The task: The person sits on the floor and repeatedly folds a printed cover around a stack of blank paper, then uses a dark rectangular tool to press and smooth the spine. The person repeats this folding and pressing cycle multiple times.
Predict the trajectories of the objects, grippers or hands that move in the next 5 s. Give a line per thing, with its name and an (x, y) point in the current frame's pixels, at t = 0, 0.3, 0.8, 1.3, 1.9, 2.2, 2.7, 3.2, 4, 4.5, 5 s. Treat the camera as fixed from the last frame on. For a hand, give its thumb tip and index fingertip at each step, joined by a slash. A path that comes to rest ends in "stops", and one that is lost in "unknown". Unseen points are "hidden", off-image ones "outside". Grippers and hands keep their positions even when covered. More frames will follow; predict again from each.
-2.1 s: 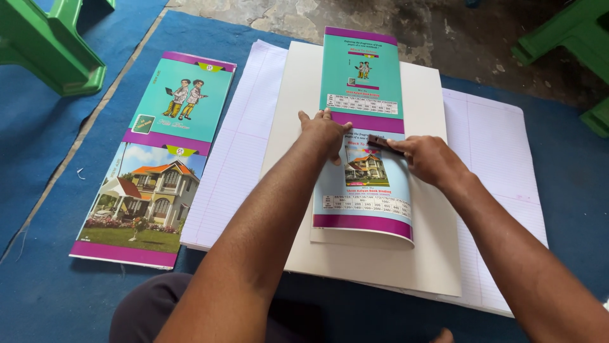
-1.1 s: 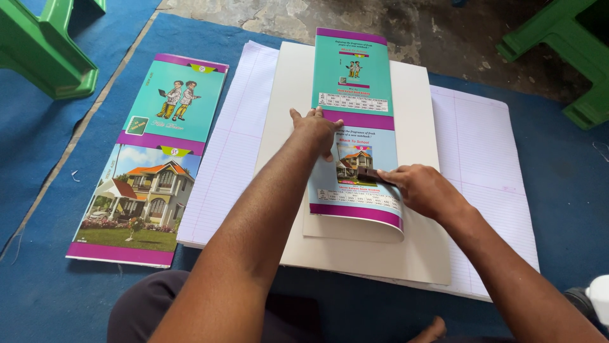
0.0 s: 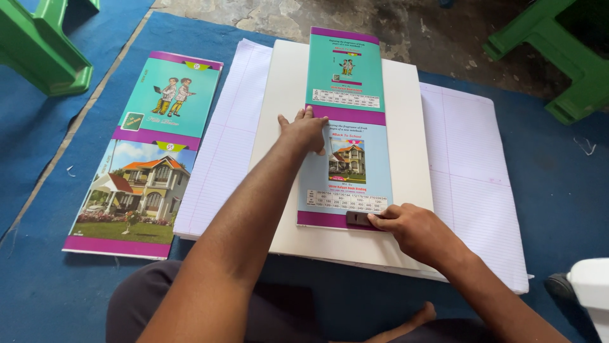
dark rectangular pressing tool: (369, 221) (372, 235) (395, 251) (459, 212) (462, 228) (471, 249) stops
teal and purple printed notebook cover: (345, 120) (345, 119) (345, 119) (346, 118) (346, 118) (347, 119) (348, 112) (342, 100) (281, 96) (255, 107) (202, 107)
left hand: (321, 154)/(327, 116) (319, 150)/(318, 139) (299, 177)/(302, 174) (302, 195)/(302, 188) (303, 190)/(302, 187) (305, 189)/(304, 180) (319, 182)/(312, 179) (375, 144)/(333, 124) (257, 143)/(256, 129) (211, 164)/(204, 142) (145, 159)/(135, 127)
right hand: (389, 223)/(369, 218) (388, 227)/(365, 217) (383, 222)/(366, 206) (442, 203)/(443, 180) (447, 190)/(447, 200) (403, 181)/(398, 187) (383, 179)/(380, 178) (371, 184)/(361, 153) (347, 196)/(354, 175) (350, 201)/(356, 177) (351, 204)/(358, 177)

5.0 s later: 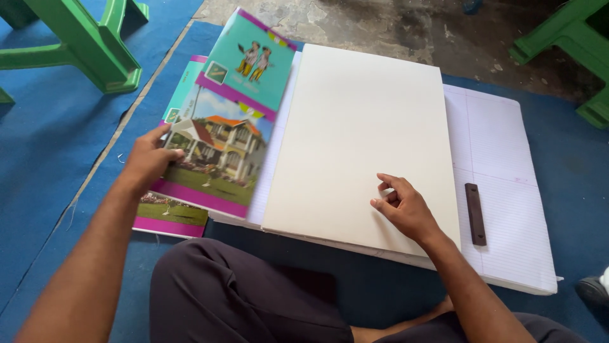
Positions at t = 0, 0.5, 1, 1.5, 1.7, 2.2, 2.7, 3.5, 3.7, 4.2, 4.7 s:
teal and purple printed notebook cover: (234, 107) (188, 129) (195, 135) stops
left hand: (181, 154)/(173, 125) (132, 172)/(119, 145) (149, 177)/(130, 157) (272, 156)/(260, 143) (286, 170)/(269, 154) (286, 183)/(267, 161) (290, 182)/(267, 162) (280, 171)/(265, 162) (277, 172)/(267, 164) (271, 176)/(267, 170) (274, 173)/(275, 170)
right hand: (372, 202)/(379, 177) (375, 202)/(382, 176) (381, 198)/(378, 183) (405, 190)/(419, 172) (422, 190)/(452, 181) (428, 187)/(439, 196) (426, 198)/(437, 203) (443, 193)/(453, 188) (438, 193)/(448, 188) stops

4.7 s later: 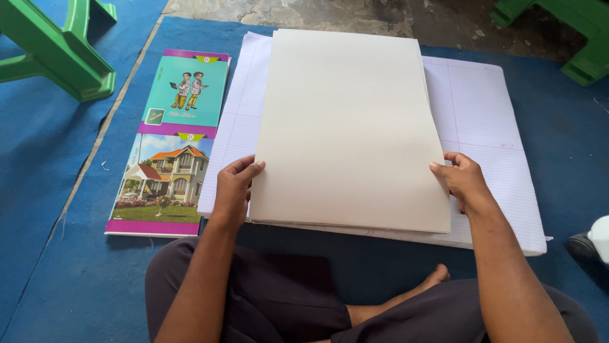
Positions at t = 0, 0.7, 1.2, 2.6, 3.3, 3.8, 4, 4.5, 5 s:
printed notebook cover with white reverse: (348, 124) (351, 123) (350, 123) (351, 120) (367, 125) (395, 126) (405, 124) (409, 123) (402, 121)
left hand: (263, 165)/(264, 162) (273, 173)/(274, 175) (264, 184)/(273, 170) (322, 203)/(335, 208) (263, 165)/(268, 163) (300, 164)/(293, 149) (312, 166)/(304, 150) (319, 168)/(309, 158) (327, 167)/(347, 154)
right hand: (433, 165)/(441, 157) (434, 165)/(445, 161) (433, 165)/(447, 160) (429, 160)/(434, 161) (452, 161)/(454, 156) (502, 145)/(497, 134) (515, 134)/(501, 123) (490, 108)/(482, 97) (423, 122)/(424, 99)

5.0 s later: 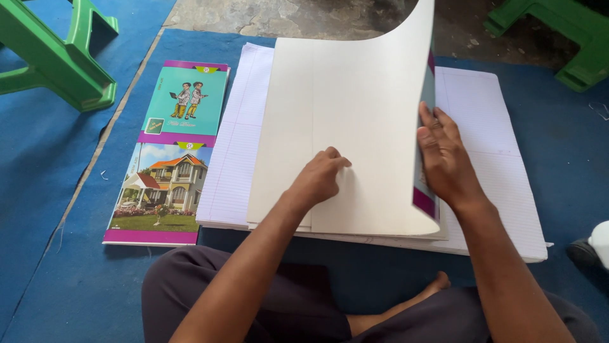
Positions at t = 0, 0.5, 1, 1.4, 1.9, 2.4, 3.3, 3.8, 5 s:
printed notebook cover with white reverse: (400, 129) (386, 114) (361, 103) (360, 99) (361, 106) (360, 113) (360, 120) (360, 122) (360, 127)
left hand: (326, 175)/(346, 162) (329, 142)/(333, 154) (334, 129)/(335, 150) (333, 127)/(332, 152) (333, 131)/(327, 143) (325, 139)/(303, 130) (321, 145)/(310, 140) (313, 144)/(310, 140) (343, 163)/(338, 129)
right hand: (420, 128)/(420, 107) (353, 161)/(358, 133) (327, 175)/(331, 147) (364, 113)/(377, 91) (364, 116)/(380, 92) (358, 127)/(374, 99) (354, 134)/(371, 106) (352, 136)/(369, 108) (356, 136)/(369, 116)

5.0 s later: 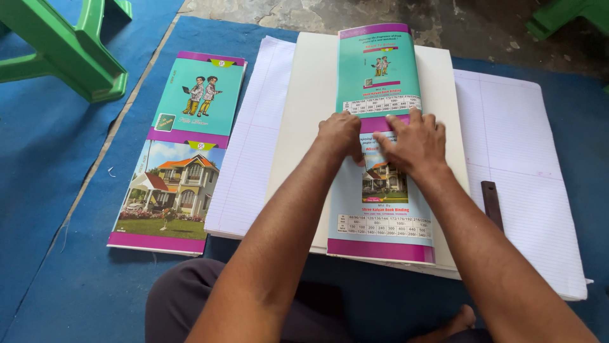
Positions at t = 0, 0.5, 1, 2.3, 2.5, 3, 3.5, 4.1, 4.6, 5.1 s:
dark rectangular pressing tool: (493, 210) (493, 210) (493, 210) (493, 210) (492, 215) (497, 196) (423, 135) (414, 149) (413, 114) (412, 85)
printed notebook cover with white reverse: (380, 131) (379, 134) (379, 136) (378, 136) (378, 135) (377, 136) (377, 135) (378, 137) (377, 140) (378, 147)
left hand: (360, 167)/(356, 131) (360, 176)/(367, 129) (358, 177)/(366, 138) (353, 170)/(363, 136) (350, 170)/(361, 136) (352, 170)/(363, 138) (353, 171)/(363, 139) (353, 172)/(364, 137) (352, 175)/(362, 142) (353, 182)/(362, 148)
right hand: (375, 140)/(391, 119) (378, 135)/(395, 99) (377, 141)/(391, 110) (475, 165)/(498, 182) (476, 187)/(499, 198) (489, 200)/(506, 180) (432, 155)/(418, 139) (424, 166)/(408, 158) (423, 133)/(410, 127) (418, 104)/(412, 101)

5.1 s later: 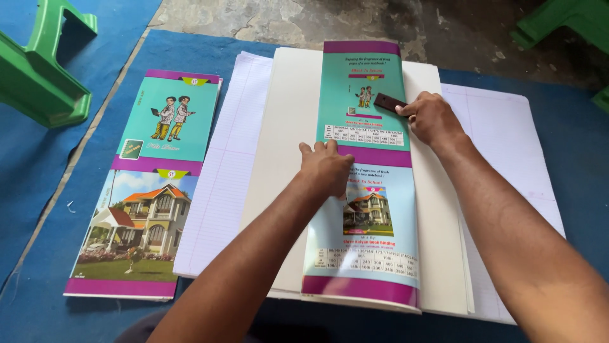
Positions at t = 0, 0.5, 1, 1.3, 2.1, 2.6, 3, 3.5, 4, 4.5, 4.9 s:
dark rectangular pressing tool: (396, 106) (396, 86) (398, 69) (401, 67) (394, 100) (389, 132) (390, 153) (392, 174) (391, 201) (392, 229) (392, 245)
printed notebook cover with white reverse: (365, 161) (366, 168) (369, 175) (370, 174) (368, 154) (366, 148) (364, 143) stops
left hand: (340, 200)/(349, 163) (338, 200)/(347, 172) (337, 199)/(350, 170) (339, 200)/(350, 169) (346, 193)/(353, 150) (348, 182)/(343, 137) (347, 175)/(341, 132) (345, 173)/(343, 129) (344, 169)/(341, 128) stops
right hand: (405, 115)/(399, 112) (408, 97)/(398, 89) (403, 81)/(400, 76) (408, 81)/(403, 70) (409, 112)/(397, 96) (408, 147)/(391, 129) (408, 165)/(391, 147) (408, 186)/(392, 170) (409, 209)/(393, 197) (417, 238)/(397, 226) (417, 254)/(399, 241)

